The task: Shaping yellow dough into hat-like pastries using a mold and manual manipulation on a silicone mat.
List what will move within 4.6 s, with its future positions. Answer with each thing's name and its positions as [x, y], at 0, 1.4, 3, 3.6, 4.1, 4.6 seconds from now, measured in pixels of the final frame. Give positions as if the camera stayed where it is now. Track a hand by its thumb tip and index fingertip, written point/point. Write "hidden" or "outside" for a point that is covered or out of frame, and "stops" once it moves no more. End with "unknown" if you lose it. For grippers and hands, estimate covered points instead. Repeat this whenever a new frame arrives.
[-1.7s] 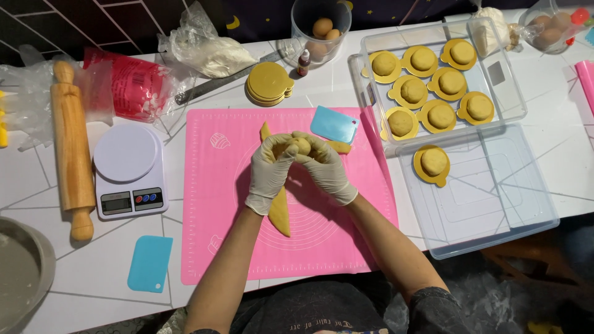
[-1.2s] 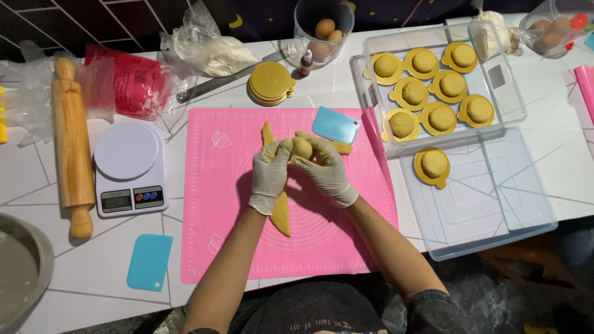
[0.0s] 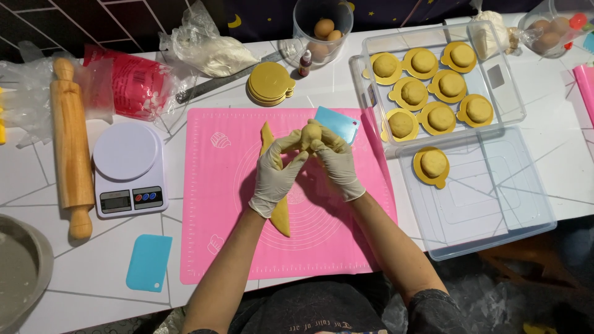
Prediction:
yellow dough ball: [311, 135] [295, 156] [307, 163] [302, 176] [308, 179] [313, 177]
left hand: [311, 155]/[301, 138] [287, 142]/[286, 121] [283, 148]/[281, 130] [286, 133]/[274, 105] [298, 157]/[298, 114] [260, 144]/[299, 121]
right hand: [306, 141]/[311, 121] [293, 164]/[299, 131] [325, 148]/[308, 112] [331, 158]/[307, 128] [324, 134]/[300, 114] [346, 142]/[320, 109]

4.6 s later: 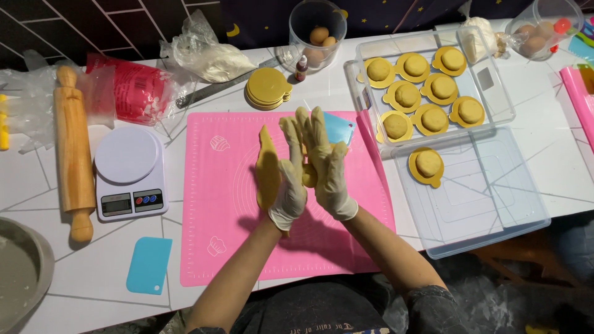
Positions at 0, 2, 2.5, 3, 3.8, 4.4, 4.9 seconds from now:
yellow dough ball: [309, 174] [293, 173] [313, 177] [302, 176] [283, 172] [302, 149] [293, 151]
left hand: [258, 144]/[295, 121] [248, 143]/[259, 94] [292, 183]/[297, 133] [283, 149]/[284, 118] [238, 120]/[226, 100] [310, 159]/[298, 132] [290, 145]/[289, 143]
right hand: [340, 140]/[315, 109] [329, 144]/[307, 107] [328, 135]/[303, 107] [331, 167]/[299, 122] [274, 166]/[265, 144] [307, 135]/[293, 142] [287, 159]/[293, 134]

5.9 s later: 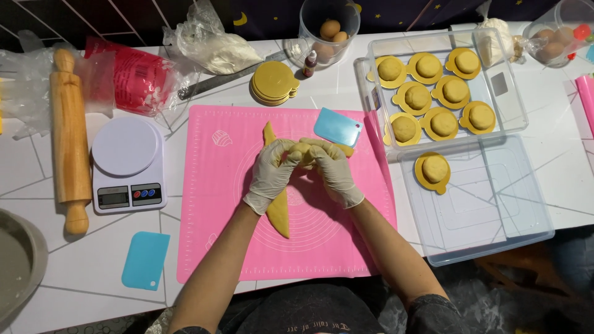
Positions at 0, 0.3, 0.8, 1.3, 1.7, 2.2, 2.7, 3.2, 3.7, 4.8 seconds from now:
yellow dough ball: [303, 153] [304, 154] [300, 153] [305, 152] [314, 143] [314, 144] [304, 149] [298, 153] [305, 160] [301, 157]
round gold pastry board with tab: [273, 79] [273, 79] [273, 79] [273, 79] [274, 79] [270, 78] [301, 142] [300, 148] [305, 155] [300, 154]
left hand: [302, 152]/[300, 151] [313, 164]/[302, 154] [307, 154]/[304, 152] [296, 139]/[298, 147] [284, 85]/[249, 69] [272, 84]/[258, 78] [303, 140]/[304, 133] [307, 153]/[301, 137] [312, 156]/[306, 147] [306, 153]/[293, 147]
right hand: [307, 148]/[304, 141] [298, 150]/[299, 147] [307, 145]/[301, 139] [299, 150]/[298, 144] [315, 137]/[312, 137] [314, 136]/[310, 135] [301, 150]/[307, 135] [305, 150]/[315, 134] [315, 147]/[314, 140] [300, 152]/[305, 143]

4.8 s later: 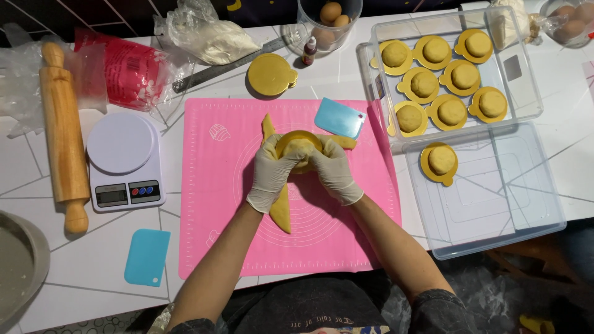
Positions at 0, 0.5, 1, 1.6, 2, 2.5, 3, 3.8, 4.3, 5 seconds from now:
left hand: [305, 148]/[291, 141] [290, 139]/[286, 137] [308, 149]/[298, 140] [302, 145]/[300, 146] [292, 142]/[294, 144] [306, 144]/[294, 136] [301, 144]/[294, 149] [301, 143]/[294, 140] [308, 144]/[294, 136] [306, 144]/[294, 140]
right hand: [299, 146]/[304, 136] [284, 155]/[295, 133] [307, 144]/[321, 120] [302, 148]/[312, 135] [320, 134]/[318, 129] [299, 147]/[305, 132] [306, 141]/[310, 133] [300, 146]/[304, 139] [302, 146]/[304, 137] [305, 143]/[311, 133]

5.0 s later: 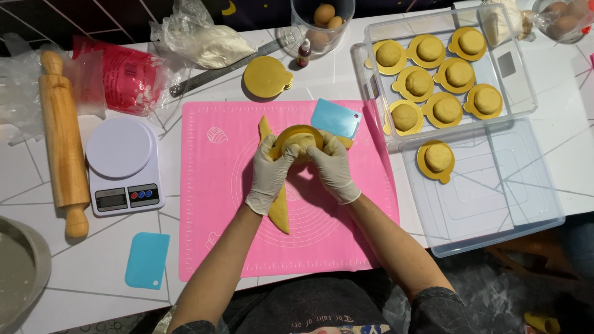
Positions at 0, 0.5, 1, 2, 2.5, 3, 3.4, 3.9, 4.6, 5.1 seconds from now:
yellow dough ball: [300, 148] [299, 154] [298, 154] [293, 148] [292, 146] [297, 153] [297, 149] [297, 153] [300, 162] [294, 151]
round gold pastry board with tab: [300, 144] [301, 150] [298, 149] [290, 146] [290, 143] [297, 150] [296, 147] [296, 151] [301, 162] [293, 148]
left hand: [302, 144]/[290, 141] [298, 143]/[291, 150] [293, 145]/[286, 153] [302, 142]/[287, 136] [302, 134]/[289, 130] [294, 141]/[293, 142] [290, 137]/[292, 130] [295, 144]/[291, 134] [307, 159]/[302, 147] [301, 145]/[289, 128]
right hand: [301, 143]/[307, 133] [299, 146]/[304, 134] [300, 141]/[301, 130] [300, 140]/[300, 126] [297, 142]/[299, 136] [301, 145]/[306, 139] [314, 141]/[299, 128] [320, 144]/[299, 133] [324, 145]/[294, 143] [326, 143]/[302, 128]

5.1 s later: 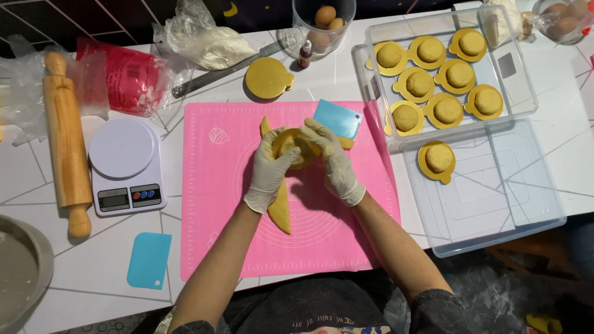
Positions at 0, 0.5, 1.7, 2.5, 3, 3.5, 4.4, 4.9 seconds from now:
round gold pastry board with tab: [295, 148] [301, 155] [287, 146] [289, 143] [299, 151] [286, 144] stops
left hand: [303, 145]/[290, 128] [308, 157]/[298, 135] [294, 144]/[284, 126] [279, 138]/[277, 120] [298, 143]/[297, 133] [292, 139]/[283, 126] [283, 134]/[279, 124] [293, 137]/[283, 122]
right hand: [327, 144]/[303, 129] [328, 146]/[299, 138] [325, 150]/[298, 132] [313, 140]/[314, 121] [319, 145]/[300, 134] [318, 153]/[294, 128] [309, 154]/[307, 124] [317, 154]/[301, 127]

